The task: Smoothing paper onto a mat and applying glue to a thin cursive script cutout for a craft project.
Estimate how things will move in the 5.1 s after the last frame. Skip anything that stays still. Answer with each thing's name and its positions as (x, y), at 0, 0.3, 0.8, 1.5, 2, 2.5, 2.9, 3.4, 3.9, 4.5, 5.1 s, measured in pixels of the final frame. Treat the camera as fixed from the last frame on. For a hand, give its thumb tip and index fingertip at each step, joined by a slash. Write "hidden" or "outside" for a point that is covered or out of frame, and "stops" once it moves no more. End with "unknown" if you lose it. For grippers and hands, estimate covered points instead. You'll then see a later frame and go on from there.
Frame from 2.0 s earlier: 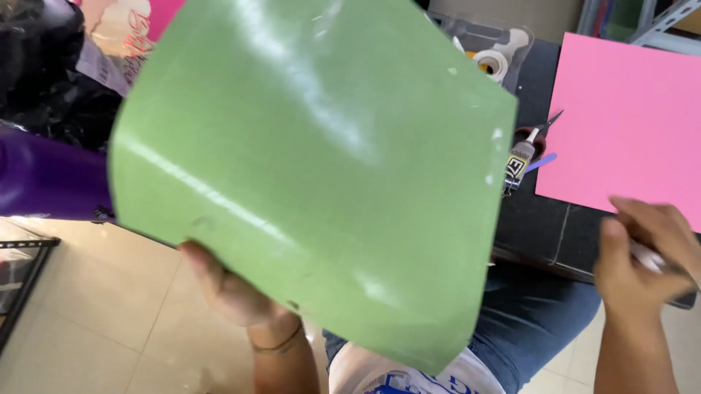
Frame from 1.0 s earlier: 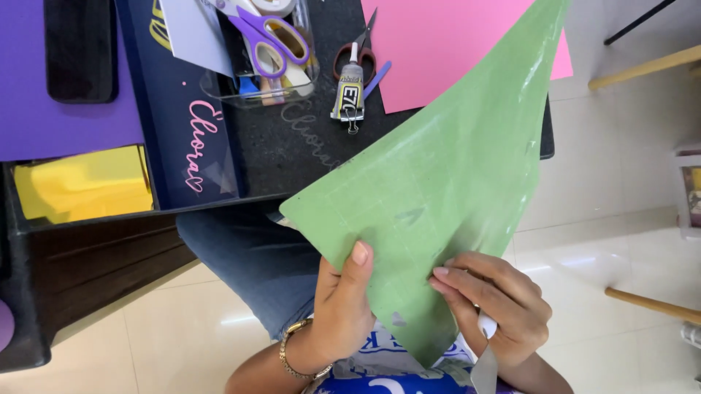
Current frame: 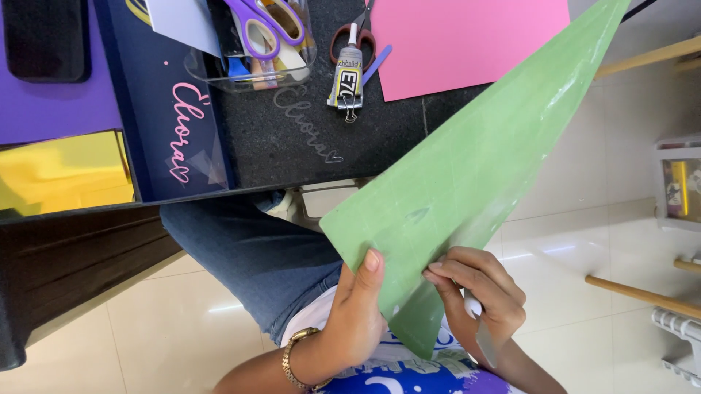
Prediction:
green cutting mat: (471, 181) (466, 177) (446, 167) (441, 160) (442, 169) (444, 165) (439, 167) (439, 168) (443, 167) (456, 166) (455, 159)
white-handled craft spatula: (473, 308) (467, 300) (469, 293) (497, 248) (467, 228) (468, 225) (467, 225) (462, 228) (457, 228) (451, 258) (443, 247)
left hand: (370, 253)/(400, 219) (367, 250)/(396, 215) (339, 225)/(396, 207) (409, 252)/(412, 224) (396, 228)/(397, 226) (401, 223)/(402, 219) (399, 228)/(395, 225) (402, 230)/(399, 228) (398, 231)/(397, 250) (391, 253)/(413, 240) (389, 253)/(413, 230)
right hand: (429, 270)/(432, 269) (427, 262)/(430, 263) (435, 253)/(437, 258) (496, 244)/(476, 218) (471, 223)/(439, 215) (468, 218)/(440, 209) (469, 218)/(438, 212) (462, 220)/(433, 215) (451, 230)/(449, 213) (421, 235)/(425, 224) (413, 231)/(414, 228)

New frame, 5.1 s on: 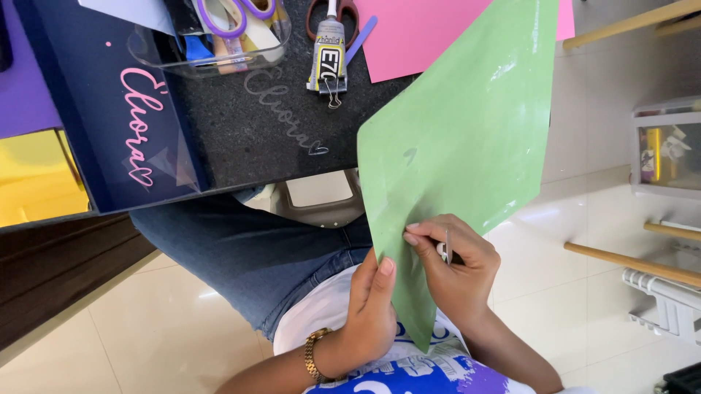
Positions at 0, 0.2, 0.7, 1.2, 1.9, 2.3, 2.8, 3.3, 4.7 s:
green cutting mat: (455, 153) (452, 153) (449, 153) (467, 158) (453, 152) (448, 152) (447, 160) (442, 161) (443, 163)
white-handled craft spatula: (444, 250) (440, 241) (445, 239) (446, 244) (444, 243) (437, 256) (424, 278) (428, 268) (411, 272)
left hand: (386, 261)/(409, 231) (386, 260)/(410, 230) (384, 256)/(410, 228) (394, 260)/(424, 227) (387, 260)/(417, 230) (382, 255)/(412, 248) (380, 254)/(401, 274) (375, 251)/(402, 219) (370, 254)/(402, 234)
right hand: (409, 232)/(411, 229) (410, 230)/(411, 235) (425, 228)/(421, 235) (429, 232)/(420, 234) (421, 232)/(419, 232) (411, 244)/(410, 245) (399, 262)/(399, 258) (392, 259)/(399, 256) (394, 260)/(393, 274)

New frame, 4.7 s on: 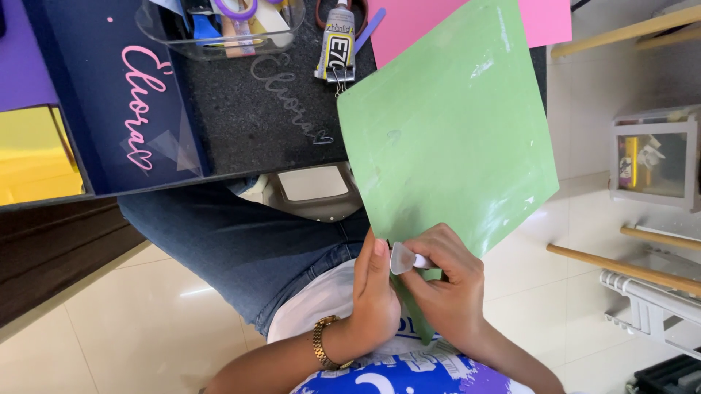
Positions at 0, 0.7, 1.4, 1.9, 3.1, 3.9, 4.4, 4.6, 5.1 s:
green cutting mat: (452, 153) (440, 166) (428, 169) (432, 179) (431, 170) (438, 162) (465, 141) (482, 143) (476, 146)
white-handled craft spatula: (417, 260) (147, 111) (108, 64) (84, 72) (215, 66) (466, 127) (468, 209) (470, 214) (459, 224)
left hand: (378, 241)/(409, 224) (359, 194)/(377, 179) (367, 195)/(372, 166) (365, 204)/(370, 167) (363, 196)/(386, 178) (386, 200)/(393, 174) (383, 179)/(406, 179) (401, 186)/(423, 207) (414, 200)/(423, 229)
right hand: (400, 250)/(399, 263) (144, 122)/(143, 118) (91, 86)/(95, 92) (63, 90)/(79, 101) (187, 83)/(171, 80) (443, 129)/(441, 98) (460, 210)/(445, 193) (465, 212)/(446, 201) (451, 221)/(439, 210)

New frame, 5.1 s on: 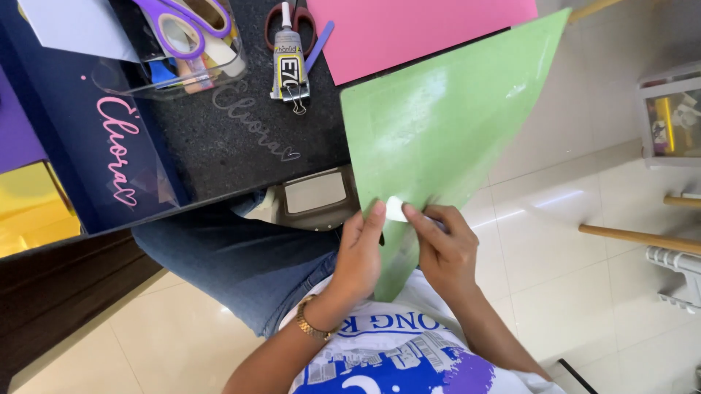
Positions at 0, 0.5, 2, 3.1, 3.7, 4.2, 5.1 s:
green cutting mat: (433, 142) (435, 141) (467, 172) (485, 160) (475, 158) (483, 153) (482, 164)
white-handled craft spatula: (429, 222) (446, 226) (440, 246) (443, 236) (447, 220) (442, 229) (447, 225)
left hand: (378, 204)/(393, 231) (368, 212)/(380, 237) (424, 219)/(422, 197) (411, 229)/(419, 210) (408, 236)/(414, 215) (411, 235)/(410, 200) (409, 232)/(402, 196)
right hand: (423, 219)/(407, 210) (442, 225)/(428, 215) (429, 246)/(434, 221) (430, 237)/(440, 212) (434, 220)/(446, 196) (428, 226)/(436, 201) (434, 225)/(442, 197)

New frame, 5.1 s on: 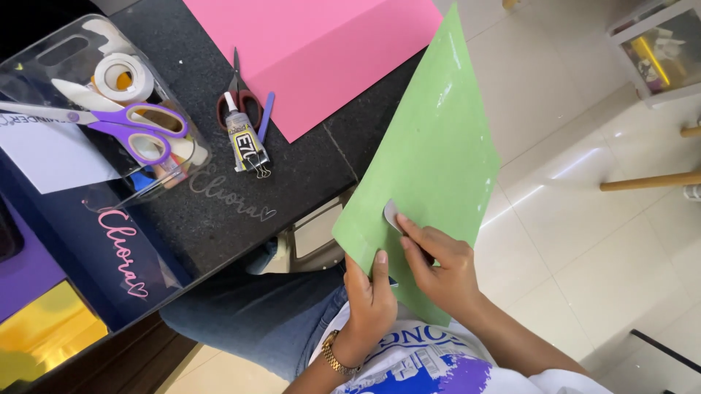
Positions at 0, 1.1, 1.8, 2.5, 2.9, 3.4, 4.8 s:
green cutting mat: (429, 175) (436, 177) (450, 182) (456, 177) (457, 181) (457, 184) outside
white-handled craft spatula: (414, 239) (433, 149) (535, 52) (506, 110) (510, 103) (523, 84) (291, 101)
left hand: (382, 255)/(369, 223) (379, 260)/(364, 232) (383, 257)/(378, 229) (385, 254)/(374, 227) (388, 252)/(383, 221) (387, 254)/(380, 222) outside
right hand: (404, 241)/(401, 216) (428, 139)/(428, 115) (504, 32)/(564, 17) (467, 95)/(472, 90) (472, 85)/(477, 80) (497, 61)/(496, 59) (219, 31)/outside

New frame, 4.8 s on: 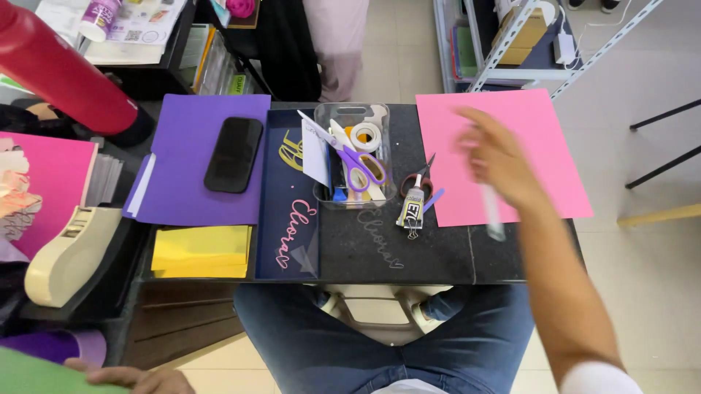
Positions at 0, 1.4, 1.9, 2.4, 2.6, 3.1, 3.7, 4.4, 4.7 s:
green cutting mat: (38, 375) hidden hidden hidden (532, 233) (508, 207) (503, 178) stops
white-handled craft spatula: (490, 205) (374, 162) stops
pink cardstock sheet: (498, 156) (508, 152) (618, 121) outside outside (590, 276) (597, 257) (595, 283) (587, 278)
right hand: (482, 150)/(456, 113) (579, 155)/(582, 137) outside outside outside (686, 334)/(697, 317) (653, 321)/outside outside (678, 302)/(690, 281)

